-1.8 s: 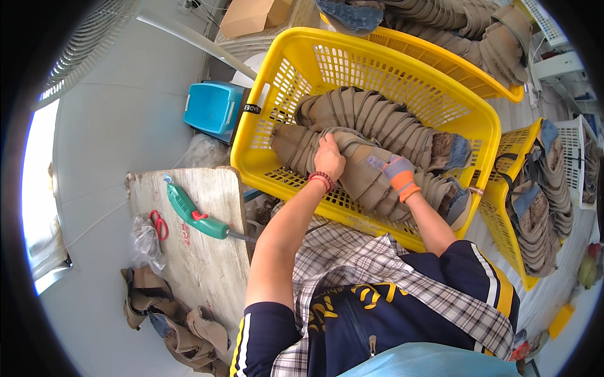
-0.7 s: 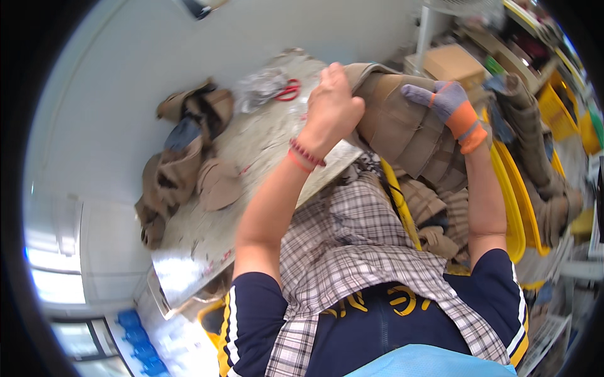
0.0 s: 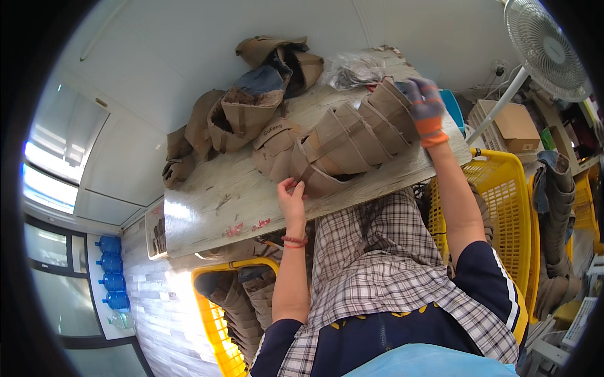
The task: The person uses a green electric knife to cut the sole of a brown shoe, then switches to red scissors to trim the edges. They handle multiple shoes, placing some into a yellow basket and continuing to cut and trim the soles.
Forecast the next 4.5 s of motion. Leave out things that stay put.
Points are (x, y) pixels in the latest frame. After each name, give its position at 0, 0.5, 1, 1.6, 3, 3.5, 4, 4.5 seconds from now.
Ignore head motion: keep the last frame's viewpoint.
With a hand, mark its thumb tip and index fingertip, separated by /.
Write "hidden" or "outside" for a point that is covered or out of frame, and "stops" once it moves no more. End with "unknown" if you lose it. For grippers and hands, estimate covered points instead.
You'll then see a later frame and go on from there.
green electric cutter: (433, 122) (440, 122) (459, 148) (394, 185) (369, 193) (362, 178) (367, 175) (374, 166)
stack of brown boot uppers: (357, 138) (369, 124) stops
brown fur-lined boot upper: (313, 168) (322, 169) (267, 169) (272, 177) (280, 171) (283, 171) (293, 156) (300, 155)
left hand: (301, 183)/(293, 180) (311, 176)/(308, 171) (236, 188)/(238, 176) (225, 190)/(233, 180) (246, 203)/(249, 178) (287, 207)/(269, 182) (311, 198)/(306, 184) (325, 214)/(332, 195)
right hand: (410, 84)/(411, 81) (435, 138)/(447, 123) (455, 156)/(456, 159) (396, 211)/(407, 184) (378, 225)/(386, 191) (370, 213)/(375, 182) (372, 207)/(381, 179) (380, 190)/(386, 176)

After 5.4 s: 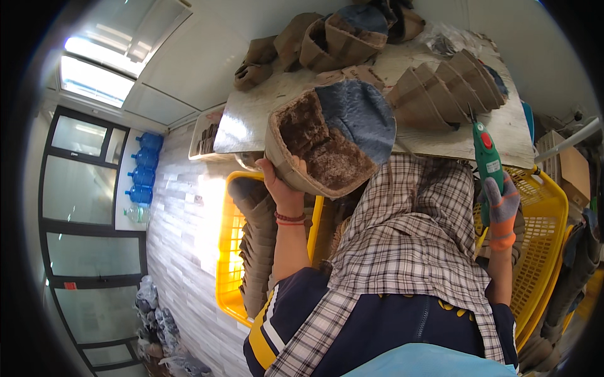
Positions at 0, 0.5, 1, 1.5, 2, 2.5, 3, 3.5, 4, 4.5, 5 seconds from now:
green electric cutter: (488, 158) (463, 183) (450, 198) (467, 196) (482, 188) (463, 165) (453, 178) (449, 181) (442, 180) (431, 175) (438, 171)
brown fur-lined boot upper: (328, 137) (308, 138) (270, 110) (291, 94) stops
brown fur-lined boot upper: hidden hidden hidden (411, 100) (403, 94) (328, 112) (361, 134) (372, 136) (383, 127) (383, 113) (391, 103)
left hand: (257, 158)/(281, 154) (237, 163)/(264, 169) (218, 147)/(234, 128) (316, 122)/(316, 127) (396, 103)/(391, 87) (283, 119)/(290, 111) (311, 129)/(320, 124) (320, 131)/(332, 125) (325, 146)/(330, 124) (331, 153)/(348, 124) (371, 155)/(365, 133)
right hand: (489, 180)/(487, 175) (460, 205)/(469, 192) (446, 218)/(458, 206) (461, 216)/(472, 206) (475, 205)/(484, 199) (458, 189)/(475, 173) (455, 198)/(477, 169) (449, 204)/(469, 177) (441, 208)/(458, 177) (427, 207)/(442, 181) (432, 202)/(446, 179)

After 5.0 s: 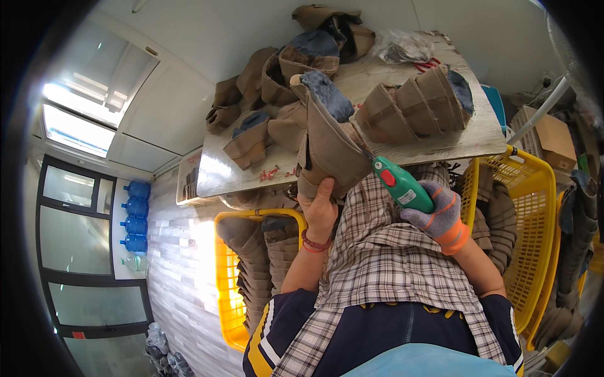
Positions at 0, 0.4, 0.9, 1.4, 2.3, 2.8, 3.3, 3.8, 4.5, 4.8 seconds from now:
green electric cutter: (402, 185) (407, 179) (417, 164) (448, 168) (448, 191) (455, 174) (431, 170) (427, 174) (414, 166) (415, 159)
brown fur-lined boot upper: (328, 139) (335, 134) (352, 143) (311, 160) (285, 88) stops
brown fur-lined boot upper: (378, 116) (378, 116) (378, 116) (378, 116) (378, 116) (310, 84) (327, 130) (348, 132) (366, 116) (360, 117)
left hand: (333, 184)/(324, 164) (349, 182)/(344, 166) (359, 194)/(367, 182) (253, 189)/(276, 196) (344, 136)/(347, 135) (296, 99)/(286, 89) (272, 124)/(287, 118) (296, 129)/(308, 117) (340, 164)/(330, 133) (358, 168)/(357, 150)
right hand: (400, 216)/(413, 190) (404, 212)/(418, 185) (419, 192)/(424, 179) (448, 191)/(452, 181) (445, 210)/(452, 203) (449, 194)/(460, 185) (430, 196)/(448, 167) (424, 201)/(440, 175) (412, 199)/(425, 171) (414, 190)/(427, 167)

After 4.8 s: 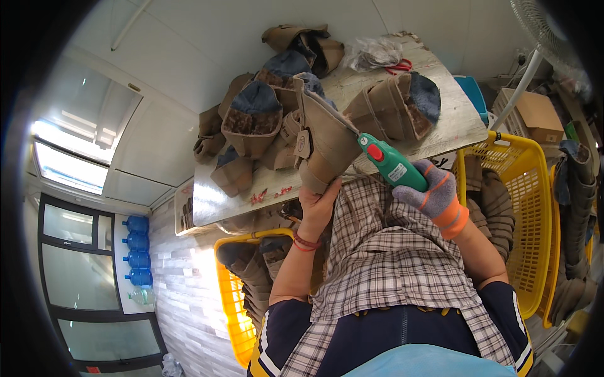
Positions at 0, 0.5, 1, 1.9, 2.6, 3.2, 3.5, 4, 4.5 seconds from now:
green electric cutter: (392, 164) (401, 155) (428, 142) (438, 180) (439, 180) (444, 178) (439, 176) (434, 161) (434, 161)
stack of brown boot uppers: (394, 108) (394, 108) (394, 108) (394, 108) (388, 107) (377, 110) (358, 109) (384, 146) (384, 146)
brown fur-lined boot upper: (324, 135) (336, 137) (337, 154) (309, 90) (327, 89) stops
brown fur-lined boot upper: (363, 113) (363, 113) (363, 113) (363, 113) (361, 108) (347, 100) (319, 91) (284, 62) (334, 123)
left hand: (337, 182)/(334, 165) (347, 197)/(356, 181) (320, 206)/(314, 184) (247, 125)/(264, 112) (335, 129)/(323, 121) (323, 115)/(304, 112) (286, 105)/(270, 106) (236, 96)/(240, 90) (269, 135)/(277, 128)
right hand: (393, 196)/(405, 170) (401, 181)/(411, 167) (426, 168)/(431, 158) (435, 203)/(442, 190) (438, 200)/(444, 191) (443, 198)/(446, 193) (437, 195)/(443, 189) (431, 181)/(444, 169) (432, 184)/(447, 161)

